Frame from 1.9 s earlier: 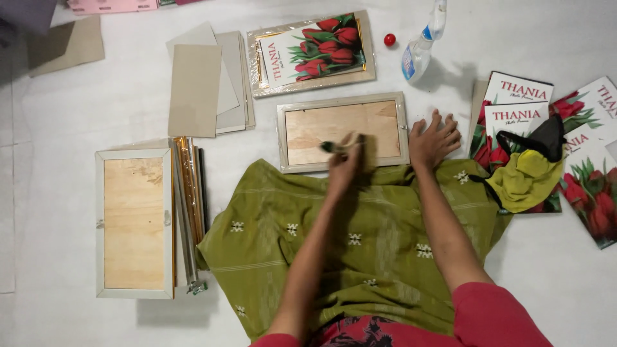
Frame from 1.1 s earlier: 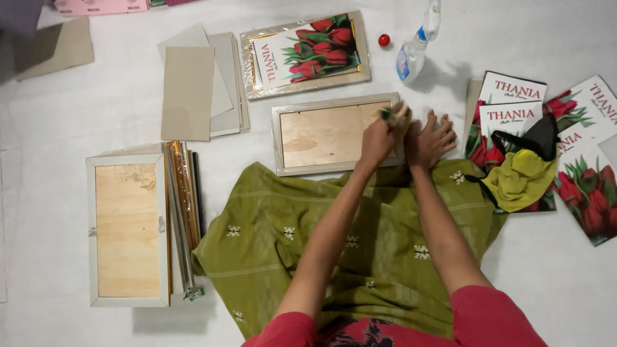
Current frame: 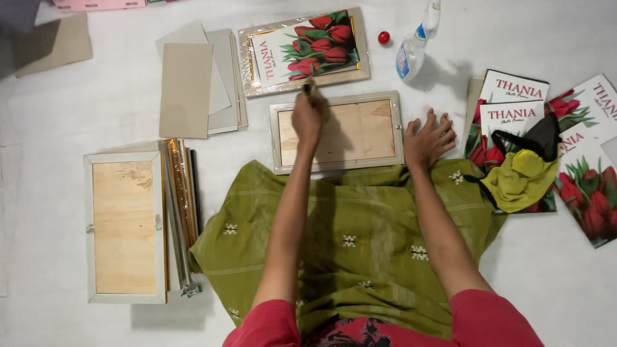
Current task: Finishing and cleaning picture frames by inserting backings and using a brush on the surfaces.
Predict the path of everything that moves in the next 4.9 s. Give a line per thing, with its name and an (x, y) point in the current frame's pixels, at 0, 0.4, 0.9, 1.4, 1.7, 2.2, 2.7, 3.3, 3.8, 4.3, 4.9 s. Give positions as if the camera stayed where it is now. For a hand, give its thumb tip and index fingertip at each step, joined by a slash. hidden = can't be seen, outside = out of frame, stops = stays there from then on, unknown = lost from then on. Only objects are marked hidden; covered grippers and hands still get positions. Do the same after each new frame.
paintbrush with green-tipped wooden handle: (314, 96) (387, 105) (308, 118) (330, 138) (388, 148) (282, 168) (375, 154) (297, 159) (357, 155) (301, 158) (323, 160)
left hand: (318, 99)/(315, 97) (391, 115)/(394, 102) (321, 117)/(316, 114) (329, 146)/(336, 124) (402, 148)/(403, 132) (282, 173)/(280, 149) (386, 155)/(386, 139) (301, 164)/(295, 136) (369, 154)/(367, 136) (312, 166)/(300, 142) (331, 155)/(328, 138)

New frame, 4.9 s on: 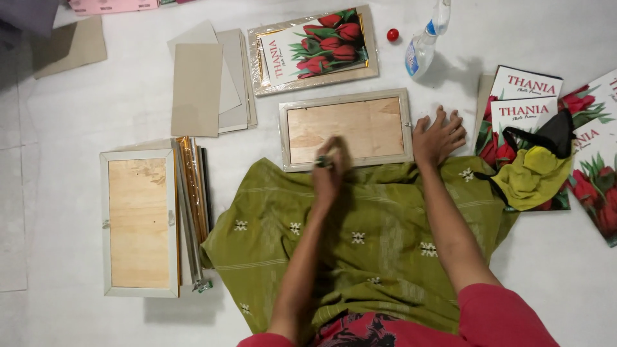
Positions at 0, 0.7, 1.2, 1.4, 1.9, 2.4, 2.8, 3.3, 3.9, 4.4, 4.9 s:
paintbrush with green-tipped wooden handle: (331, 156) (384, 151) (282, 160) (307, 154) (368, 143) (323, 145) (388, 128) (297, 135) (337, 148) (327, 143) (351, 141)
left hand: (339, 151)/(335, 135) (396, 151)/(396, 136) (285, 166)/(279, 142) (310, 165)/(310, 138) (386, 144)/(384, 127) (329, 152)/(325, 126) (394, 142)/(395, 130) (299, 140)/(293, 117) (345, 152)/(344, 134) (335, 156)/(330, 128) (367, 143)/(367, 129)

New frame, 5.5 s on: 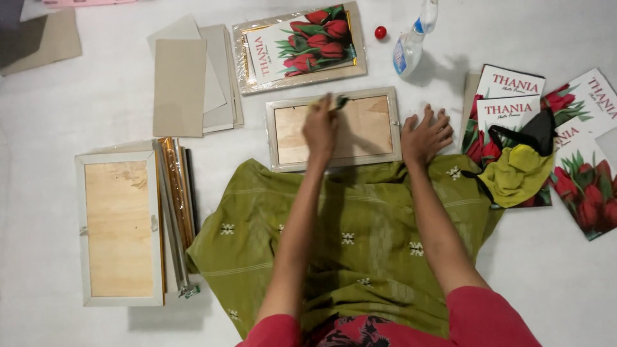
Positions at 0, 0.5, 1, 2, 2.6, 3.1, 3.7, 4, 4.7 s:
paintbrush with green-tipped wooden handle: (331, 104) (378, 83) (293, 90) (350, 153) (318, 156) (344, 150) (341, 150) (377, 145) (325, 156)
left hand: (335, 114)/(332, 93) (394, 83)/(390, 84) (298, 106)/(302, 100) (365, 153)/(364, 138) (327, 168)/(323, 140) (358, 143)/(357, 131) (350, 161)/(349, 134) (382, 147)/(384, 130) (332, 165)/(332, 139)

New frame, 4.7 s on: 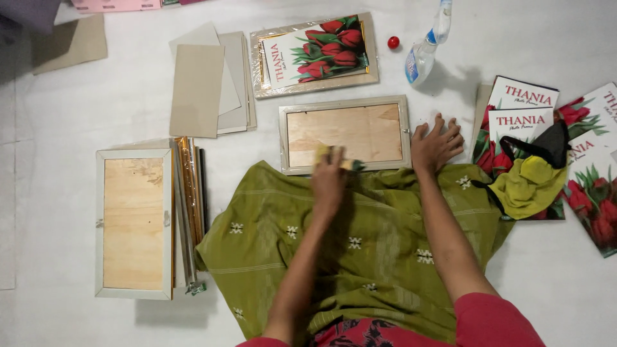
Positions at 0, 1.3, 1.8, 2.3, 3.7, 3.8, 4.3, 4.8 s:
paintbrush with green-tipped wooden handle: (336, 161) (390, 140) (300, 142) (381, 145) (299, 102) (277, 105) (354, 149) (435, 143)
left hand: (343, 170)/(343, 145) (395, 154)/(391, 128) (306, 146)/(298, 132) (397, 145)/(387, 133) (297, 117)/(301, 114) (277, 113)/(275, 98) (372, 153)/(361, 144) (302, 142)/(286, 139)
right hand: (426, 125)/(439, 117) (428, 126)/(440, 119) (426, 126)/(438, 119) (429, 127)/(441, 119) (426, 124)/(437, 119) (425, 126)/(437, 120) (417, 128)/(421, 128) (442, 144)/(446, 145)

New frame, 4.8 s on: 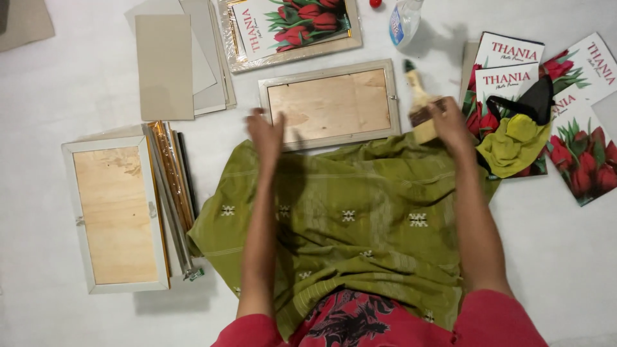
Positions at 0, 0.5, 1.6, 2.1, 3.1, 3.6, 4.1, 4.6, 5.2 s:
paintbrush with green-tipped wooden handle: (422, 104) (426, 96) (426, 96) (426, 96) (426, 96) (426, 96) (426, 96) (422, 97) (347, 120)
left hand: (283, 114)/(266, 112) (279, 109)/(256, 111) (260, 115)/(255, 108) (262, 117)/(262, 111) (262, 116)/(262, 113) (262, 113)/(260, 115) (285, 135)/(271, 120) (242, 118)/(235, 124) (356, 145)/(351, 127)
right hand: (428, 106)/(432, 107) (382, 102)/(394, 90) (406, 84)/(401, 77) (393, 101)/(397, 94) (387, 95)/(397, 91) (381, 92)/(392, 91) (377, 105)/(397, 98) (409, 101)/(429, 87) (346, 126)/(344, 112)

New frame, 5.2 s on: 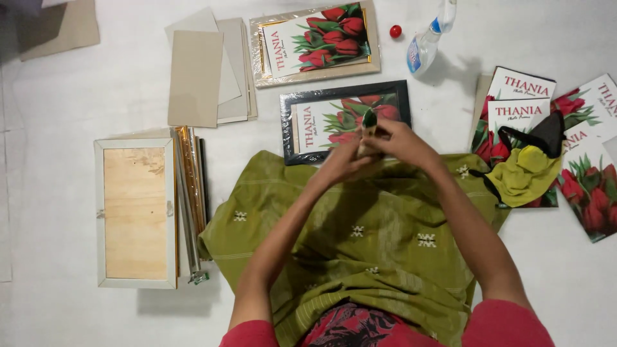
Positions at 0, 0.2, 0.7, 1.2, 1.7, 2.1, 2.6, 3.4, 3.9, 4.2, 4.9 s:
paintbrush with green-tipped wooden handle: (369, 140) (322, 130) (345, 129) (356, 141) (351, 142) (380, 141) (311, 118) (288, 109) (380, 87) (397, 98) (344, 145)
left hand: (373, 165)/(369, 147) (332, 143)/(331, 131) (347, 135)/(351, 109) (359, 147)/(358, 151) (358, 153)/(355, 127) (388, 147)/(380, 147) (308, 123)/(307, 105) (298, 107)/(293, 107) (378, 94)/(380, 73) (408, 101)/(402, 88) (351, 161)/(350, 134)
right hand: (365, 146)/(364, 132) (419, 114)/(438, 99) (428, 117)/(449, 105) stops

